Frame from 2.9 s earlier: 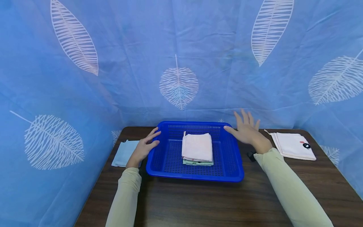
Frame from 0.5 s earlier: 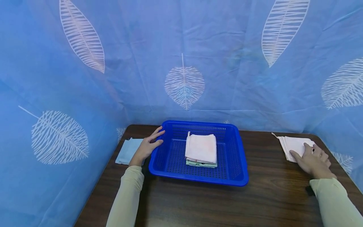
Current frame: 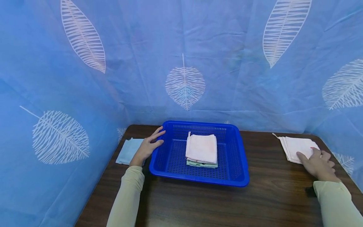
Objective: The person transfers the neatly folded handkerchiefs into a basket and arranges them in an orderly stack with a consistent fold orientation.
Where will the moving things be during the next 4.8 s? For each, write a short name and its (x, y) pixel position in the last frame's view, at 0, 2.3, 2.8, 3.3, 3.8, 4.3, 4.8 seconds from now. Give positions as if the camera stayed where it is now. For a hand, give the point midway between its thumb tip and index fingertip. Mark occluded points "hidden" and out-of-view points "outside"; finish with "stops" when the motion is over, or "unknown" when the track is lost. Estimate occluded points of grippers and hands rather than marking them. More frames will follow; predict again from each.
pink handkerchief with black emblem: (299, 149) hidden (299, 154) (297, 152) (295, 150) (290, 146) (284, 142)

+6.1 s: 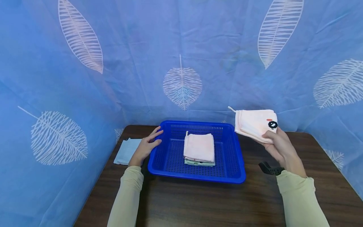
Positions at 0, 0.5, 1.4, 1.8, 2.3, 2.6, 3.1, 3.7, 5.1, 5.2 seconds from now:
pink handkerchief with black emblem: (256, 125) (244, 125) (223, 125) (216, 124) (207, 125) (201, 127) (198, 131) (197, 136) (197, 142) (197, 142)
right hand: (269, 127) (255, 122) (233, 124) (227, 123) (217, 125) (211, 126) (207, 127) (206, 130) (211, 131) (212, 131)

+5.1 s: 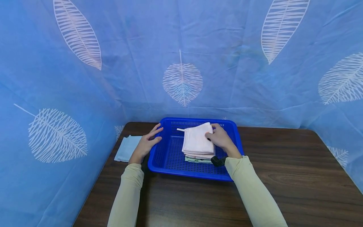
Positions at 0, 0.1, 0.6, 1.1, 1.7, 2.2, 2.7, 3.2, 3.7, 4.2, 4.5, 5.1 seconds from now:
right hand: (212, 129) (213, 129) (215, 132) (216, 135) (215, 133) (218, 129) (227, 128) (235, 132) (238, 134) (238, 137) stops

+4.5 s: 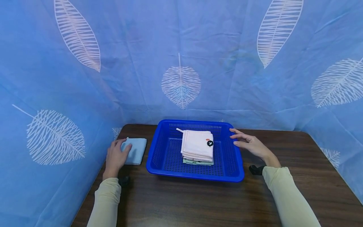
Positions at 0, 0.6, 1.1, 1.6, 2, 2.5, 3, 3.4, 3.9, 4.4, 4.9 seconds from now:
light blue handkerchief: (133, 151) (133, 151) (133, 151) (133, 151) (133, 151) (133, 150) (134, 151) (133, 152) (132, 152) (132, 148) (132, 141)
left hand: (132, 142) (128, 148) (126, 154) (126, 156) (126, 156) (126, 155) (126, 154) (126, 153) (124, 152) (126, 147) (124, 143)

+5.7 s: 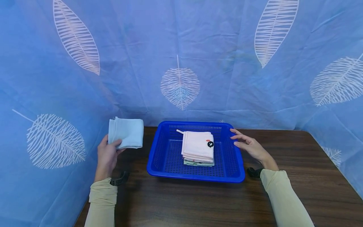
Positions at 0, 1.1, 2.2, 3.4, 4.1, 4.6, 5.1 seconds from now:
light blue handkerchief: (126, 133) (145, 126) (164, 122) (189, 126) (195, 129) stops
left hand: (122, 135) (140, 127) (160, 121) (185, 122) (192, 124) stops

